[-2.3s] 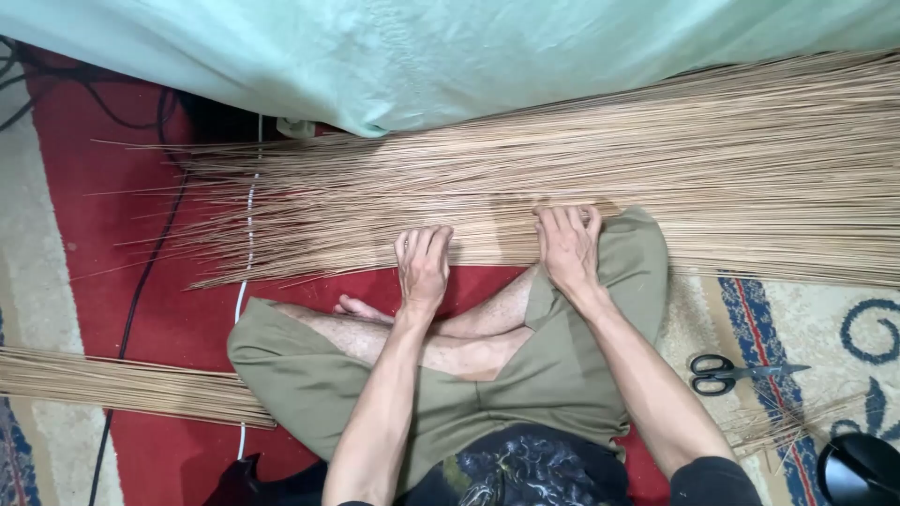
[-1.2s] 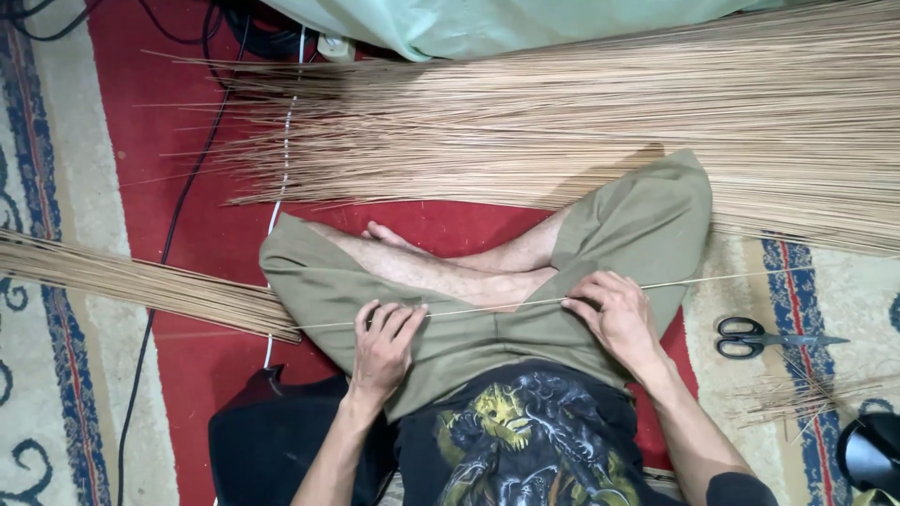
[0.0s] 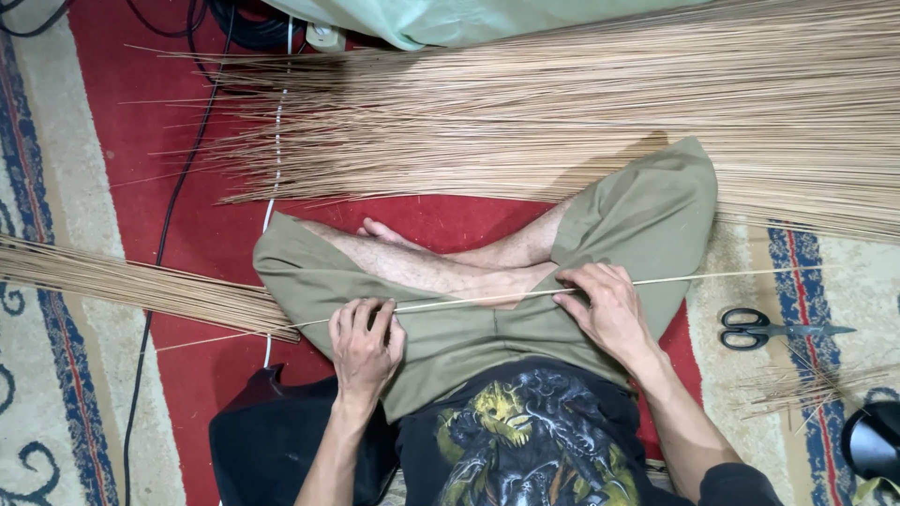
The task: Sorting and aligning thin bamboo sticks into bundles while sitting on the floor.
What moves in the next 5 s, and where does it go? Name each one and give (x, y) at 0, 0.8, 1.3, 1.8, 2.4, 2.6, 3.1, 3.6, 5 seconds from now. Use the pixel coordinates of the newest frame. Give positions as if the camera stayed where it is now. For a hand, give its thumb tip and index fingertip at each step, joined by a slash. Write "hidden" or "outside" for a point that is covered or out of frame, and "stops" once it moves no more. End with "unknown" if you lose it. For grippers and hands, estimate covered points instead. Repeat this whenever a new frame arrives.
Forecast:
thin bamboo stick: (485, 299) (505, 304) (505, 304) (505, 304) hidden hidden hidden hidden hidden
thin bamboo stick: hidden hidden hidden (437, 168) (470, 305) hidden hidden hidden hidden
left hand: (392, 313)/(394, 302) (489, 159)/(491, 142) (511, 127)/(512, 124) (469, 162)/(471, 157) (390, 326)/(386, 312) (395, 331)/(391, 320) (399, 327)/(395, 315) (361, 331)/(358, 322) (497, 136)/(497, 134)
right hand: (553, 300)/(556, 281) (605, 144)/(607, 134) (606, 126)/(604, 121) (642, 156)/(643, 146) (597, 291)/(595, 280) (589, 296)/(588, 286) (584, 298)/(585, 288) (598, 298)/(597, 287) (601, 144)/(599, 141)

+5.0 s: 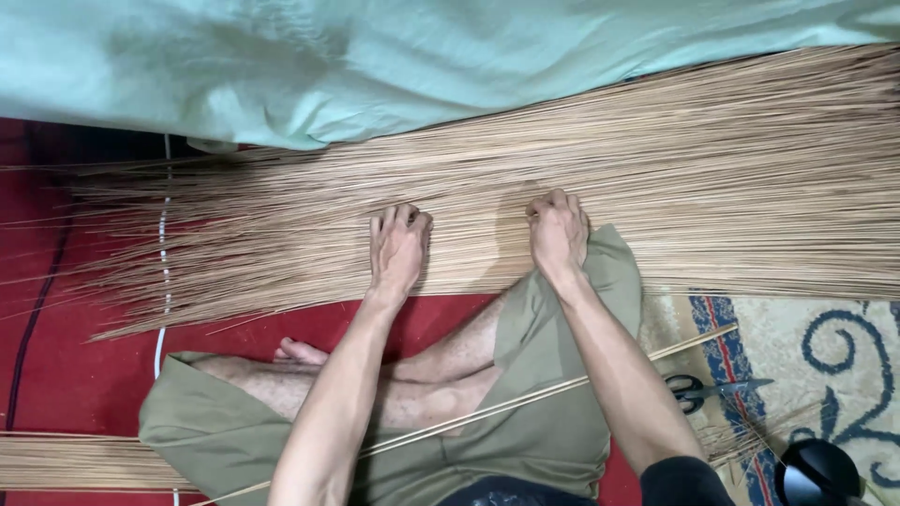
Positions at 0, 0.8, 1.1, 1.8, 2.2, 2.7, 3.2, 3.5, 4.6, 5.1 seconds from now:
small bundle of thin bamboo sticks: (457, 420) (457, 420) (457, 420) (412, 411) (414, 398) (421, 402) (422, 408) (422, 408) (422, 408) (419, 401)
thin bamboo stick: hidden (326, 327) (369, 378) hidden hidden hidden hidden hidden hidden hidden
thin bamboo stick: hidden hidden hidden hidden hidden hidden hidden hidden (367, 354) (406, 443)
left hand: (427, 227)/(427, 224) (384, 316)/(383, 310) (329, 394)/(333, 386) (360, 473)/(352, 455) (379, 456)/(379, 440) (387, 432)/(377, 416) (425, 280)/(422, 264) (424, 270)/(423, 250) (343, 373)/(346, 359) (376, 466)/(369, 446)
right hand: (531, 221)/(529, 218) (545, 263)/(540, 258) (549, 326)/(544, 320) (483, 423)/(477, 410) (472, 418)/(467, 411) (478, 400)/(478, 380) (515, 256)/(515, 246) (514, 232)/(510, 230) (560, 299)/(560, 292) (508, 407)/(504, 397)

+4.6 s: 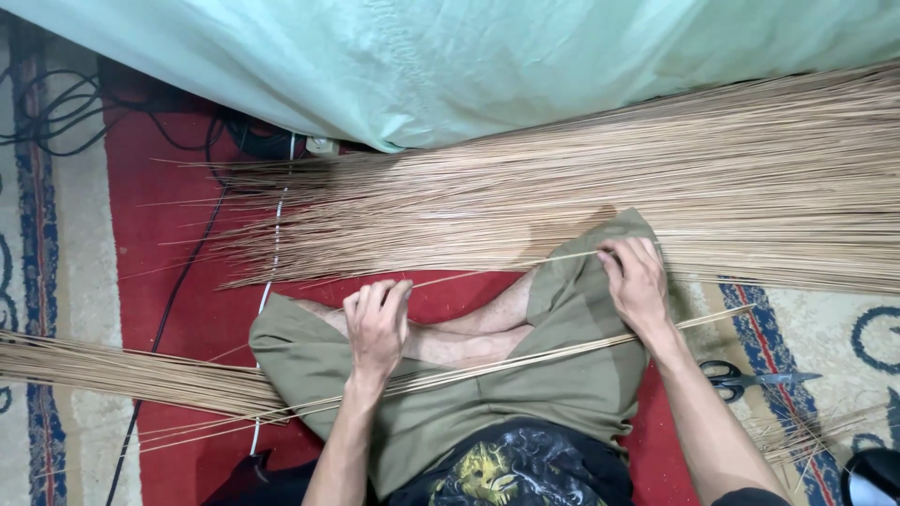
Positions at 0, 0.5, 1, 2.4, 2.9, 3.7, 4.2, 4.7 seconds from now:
thin bamboo stick: (429, 282) (455, 355) hidden hidden hidden hidden hidden hidden
left hand: (409, 293)/(412, 282) (429, 372)/(425, 354) (381, 384)/(381, 370) (390, 390)/(392, 386) (429, 384)/(416, 352) (483, 231)/(485, 229) (485, 228)/(484, 228) (434, 264)/(436, 258)
right hand: (598, 254)/(598, 248) (545, 337)/(542, 326) (538, 352)/(535, 344) (525, 363)/(520, 352) (520, 348)/(528, 334) (555, 228)/(553, 225) (551, 216)/(552, 216) (591, 234)/(594, 230)

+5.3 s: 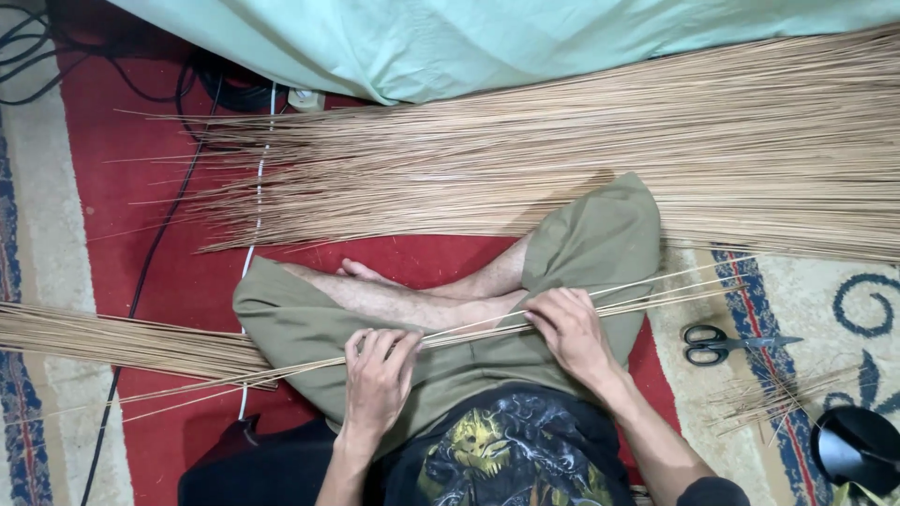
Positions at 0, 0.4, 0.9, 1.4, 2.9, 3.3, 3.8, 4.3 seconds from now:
thin bamboo stick: hidden hidden hidden hidden hidden hidden (422, 225) (450, 277)
left hand: (418, 351)/(419, 331) (391, 349)/(389, 338) (420, 351)/(413, 335) (435, 341)/(427, 336) (435, 204)/(430, 187) (421, 205)/(424, 201) (352, 249)/(356, 240) (342, 301)/(346, 290)
right hand: (526, 315)/(525, 310) (518, 325)/(517, 317) (496, 331)/(495, 324) (489, 326)/(487, 326) (539, 180)/(538, 182) (545, 179)/(539, 171) (587, 196)/(585, 195) (563, 259)/(559, 256)

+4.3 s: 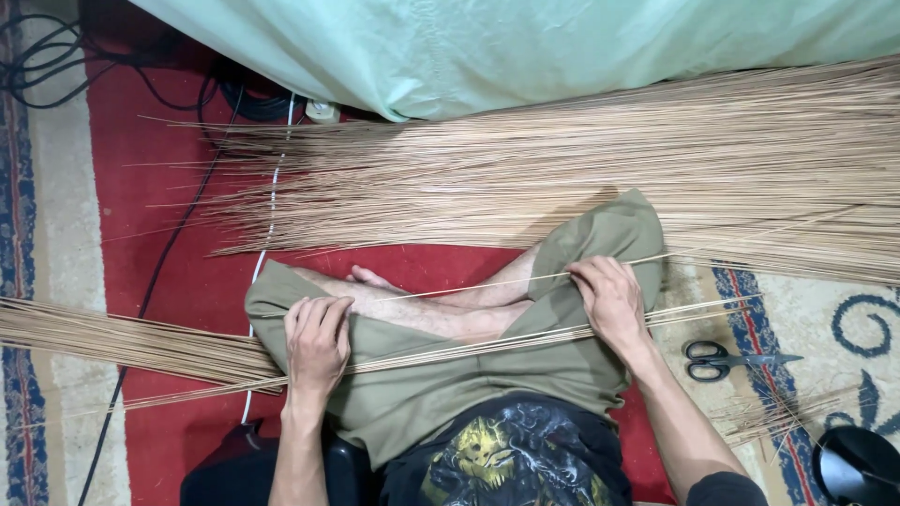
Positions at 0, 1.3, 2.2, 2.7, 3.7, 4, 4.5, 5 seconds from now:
thin bamboo stick: (457, 290) (463, 336) hidden hidden hidden hidden hidden hidden
thin bamboo stick: hidden hidden hidden hidden hidden (434, 237) (444, 321) hidden
left hand: (350, 310)/(355, 299) (410, 359)/(417, 343) (435, 283)/(435, 269) (452, 196)/(450, 171) (433, 193)/(434, 196) (395, 248)/(399, 248) (410, 335)/(418, 329) (383, 375)/(386, 369)
right hand: (569, 276)/(565, 273) (528, 330)/(527, 319) (534, 263)/(533, 256) (557, 187)/(555, 174) (567, 182)/(565, 180) (587, 222)/(581, 218) (545, 303)/(538, 296) (526, 340)/(526, 338)

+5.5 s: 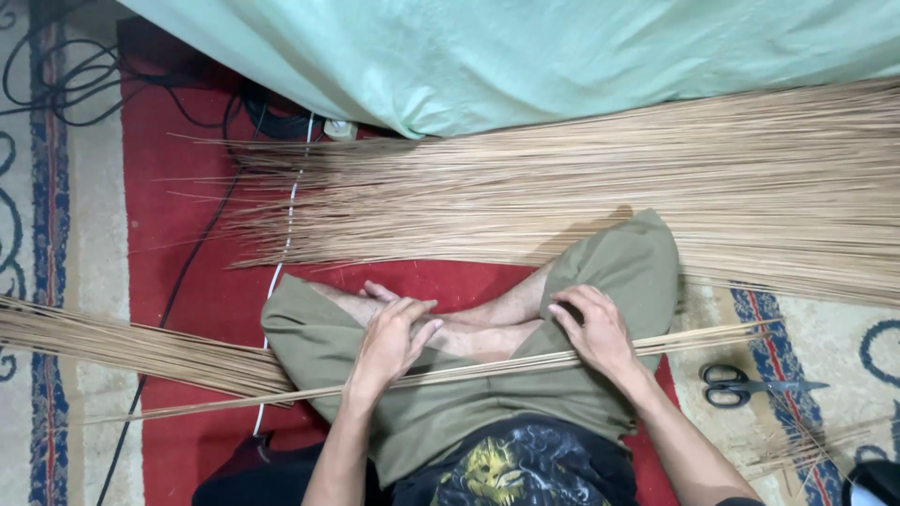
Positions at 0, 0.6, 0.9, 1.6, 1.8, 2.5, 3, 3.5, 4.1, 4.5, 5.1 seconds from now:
thin bamboo stick: hidden hidden hidden (466, 198) (442, 210) (436, 339) hidden hidden hidden hidden hidden
left hand: (437, 324)/(439, 306) (475, 209)/(476, 194) (477, 207)/(477, 197) (472, 198)/(474, 197) (467, 209)/(469, 206) (411, 354)/(412, 340) (404, 362)/(405, 351) (439, 274)/(437, 266) (453, 235)/(453, 205) (450, 222)/(450, 198) (375, 275)/(381, 265)
right hand: (551, 310)/(550, 303) (554, 206)/(550, 200) (553, 200)/(550, 197) (553, 197)/(553, 195) (563, 206)/(562, 203) (561, 318)/(557, 309) (545, 340)/(542, 333) (553, 248)/(554, 242) (563, 202)/(558, 198) (567, 197)/(566, 197) (594, 242)/(590, 238)

